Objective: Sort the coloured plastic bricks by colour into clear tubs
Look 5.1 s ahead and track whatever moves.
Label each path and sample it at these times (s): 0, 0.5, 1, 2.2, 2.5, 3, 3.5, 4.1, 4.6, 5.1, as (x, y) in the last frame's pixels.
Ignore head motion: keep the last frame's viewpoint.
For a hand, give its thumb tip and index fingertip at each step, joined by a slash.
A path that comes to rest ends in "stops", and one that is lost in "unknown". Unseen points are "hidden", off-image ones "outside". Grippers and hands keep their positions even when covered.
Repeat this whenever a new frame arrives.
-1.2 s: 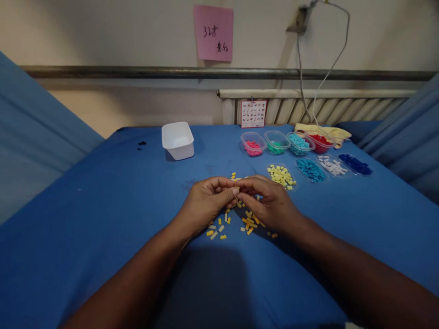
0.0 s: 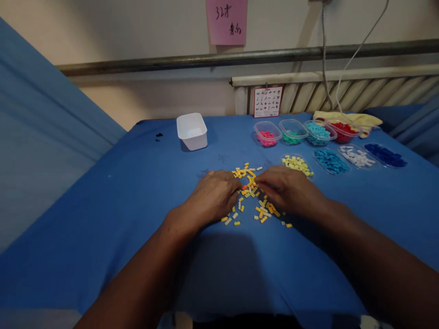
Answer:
small pale yellow brick: hidden hidden hidden (250, 172) (251, 174) (252, 176) (253, 177) (292, 152) hidden hidden
left hand: (238, 192)/(241, 193) (235, 196)/(236, 198) (239, 199)/(236, 202) (249, 175)/(249, 174) (250, 175)/(249, 176) (249, 177)/(251, 177) (249, 178)/(253, 177) (238, 171)/(243, 166) (226, 164)/(230, 162) (226, 181)/(230, 183)
right hand: (262, 184)/(256, 184) (258, 196)/(256, 202) (256, 197)/(254, 203) (248, 173)/(252, 173) (249, 173)/(252, 174) (249, 176)/(254, 173) (251, 173)/(252, 172) (289, 155)/(286, 154) (296, 154)/(290, 154) (295, 161)/(293, 157)

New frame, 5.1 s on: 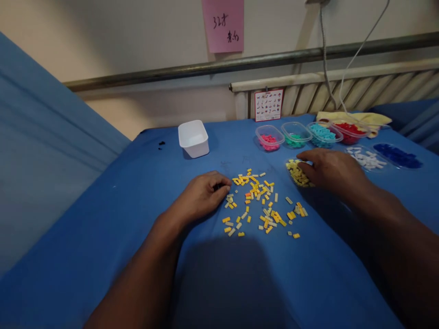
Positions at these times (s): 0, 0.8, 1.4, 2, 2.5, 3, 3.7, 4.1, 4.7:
pile of yellow and grey bricks: (259, 202) (259, 202) (259, 202) (259, 202) (259, 202) (259, 202) (259, 202) (259, 202) (273, 199)
left hand: (230, 189)/(234, 190) (270, 212)/(275, 212) (247, 191)/(249, 188) (257, 186)/(256, 191) (293, 207)/(287, 209) (298, 206)/(289, 190) (235, 216)/(239, 213) (235, 209)/(234, 211) (269, 221)/(274, 220)
right hand: (301, 164)/(298, 160) (301, 207)/(292, 209) (298, 212)/(290, 214) (299, 203)/(291, 205) (293, 211)/(286, 207) (293, 217)/(284, 214) (311, 172)/(305, 170) (314, 179)/(307, 176) (294, 230)/(288, 230)

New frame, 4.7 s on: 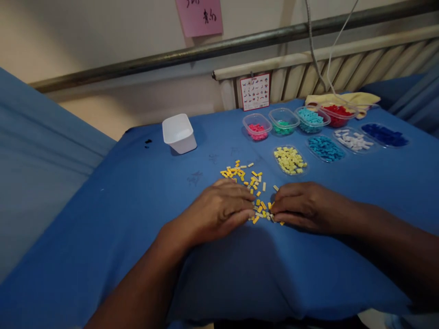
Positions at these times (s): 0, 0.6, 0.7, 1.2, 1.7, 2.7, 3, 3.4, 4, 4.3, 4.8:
pile of yellow and grey bricks: (254, 192) (252, 188) (252, 184) (261, 193) (263, 193) (244, 196) (244, 200) (246, 199) (244, 199) (249, 200) (252, 198)
left hand: (253, 212)/(260, 211) (255, 213)/(250, 180) (257, 217)/(250, 181) (258, 207)/(249, 175) (268, 217)/(258, 181) (233, 182)/(227, 164) (220, 183)/(217, 175) (225, 222)/(233, 196) (221, 229)/(216, 226) (237, 213)/(233, 216) (228, 192)/(229, 193)
right hand: (278, 219)/(274, 219) (267, 256)/(244, 202) (269, 249)/(247, 202) (276, 168)/(278, 151) (277, 167)/(272, 151) (273, 226)/(254, 212) (280, 219)/(266, 205) (280, 221)/(268, 211) (271, 232)/(271, 236) (266, 214)/(264, 218) (271, 202)/(266, 206)

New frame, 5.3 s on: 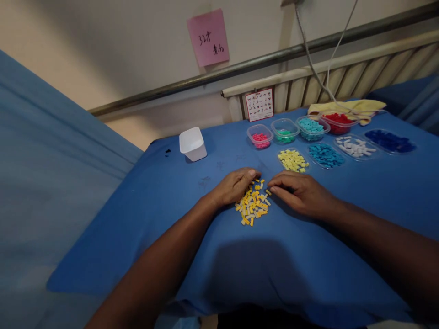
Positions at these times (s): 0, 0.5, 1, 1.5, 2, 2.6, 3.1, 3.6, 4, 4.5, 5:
left hand: (257, 171)/(263, 177) (237, 188)/(243, 183) (240, 201)/(246, 197) (237, 209)/(243, 214) (232, 217)/(238, 218) (231, 214)/(234, 215) (235, 209)/(240, 211) (236, 200)/(238, 203) (240, 197)/(248, 193) (246, 201)/(252, 187) (264, 219)/(255, 182)
right hand: (272, 190)/(267, 190) (272, 192)/(258, 185) (262, 193)/(256, 193) (268, 209)/(261, 210) (269, 209)/(263, 210) (271, 210)/(266, 213) (270, 215)/(271, 222) (268, 214)/(260, 212) (267, 211)/(257, 208) (261, 219)/(247, 198) (261, 236)/(246, 197)

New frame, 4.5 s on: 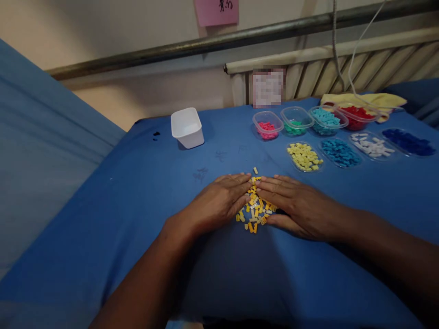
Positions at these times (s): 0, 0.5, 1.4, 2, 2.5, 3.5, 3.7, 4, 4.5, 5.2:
white plastic tub: (187, 128) (187, 128) (187, 128) (185, 126) (218, 140) (222, 153) stops
left hand: (251, 199)/(257, 183) (271, 221)/(261, 177) (246, 191)/(252, 191) (190, 142)/(187, 131) (205, 171)/(211, 168) (244, 197)/(255, 194) (242, 194)/(253, 192) (237, 198)/(251, 187) (244, 205)/(250, 200) (230, 173)/(232, 170)
right hand: (267, 221)/(252, 195) (266, 239)/(251, 194) (280, 185)/(267, 182) (278, 176)/(268, 174) (274, 180)/(265, 179) (265, 181)/(259, 182) (264, 186)/(258, 188) (269, 189)/(258, 188) (268, 189)/(260, 188) (268, 182)/(264, 179)

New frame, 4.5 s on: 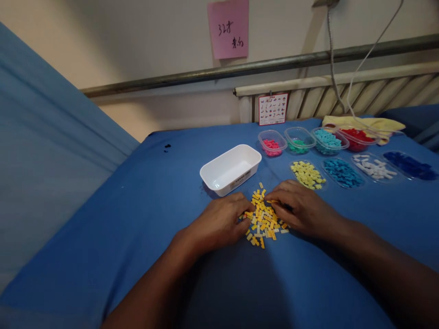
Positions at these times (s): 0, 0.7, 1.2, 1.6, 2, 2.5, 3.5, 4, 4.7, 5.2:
small yellow brick: hidden (243, 186) (225, 183) hidden hidden hidden hidden hidden hidden hidden
small yellow brick: hidden (276, 195) (269, 142) (239, 173) (255, 173) hidden hidden hidden hidden hidden
left hand: (250, 220)/(256, 215) (238, 189)/(240, 186) (219, 171)/(218, 160) (233, 186)/(240, 178) (250, 201)/(259, 196) (222, 176)/(227, 168) (249, 206)/(257, 199) (247, 206)/(255, 205) (249, 202)/(252, 207) (229, 167)/(230, 162)
right hand: (274, 205)/(265, 203) (274, 199)/(270, 195) (264, 154)/(258, 144) (262, 196)/(252, 194) (264, 198)/(259, 201) (270, 197)/(258, 195) (268, 197)/(260, 197) (267, 199)/(260, 202) (267, 201)/(264, 204) (267, 179)/(267, 179)

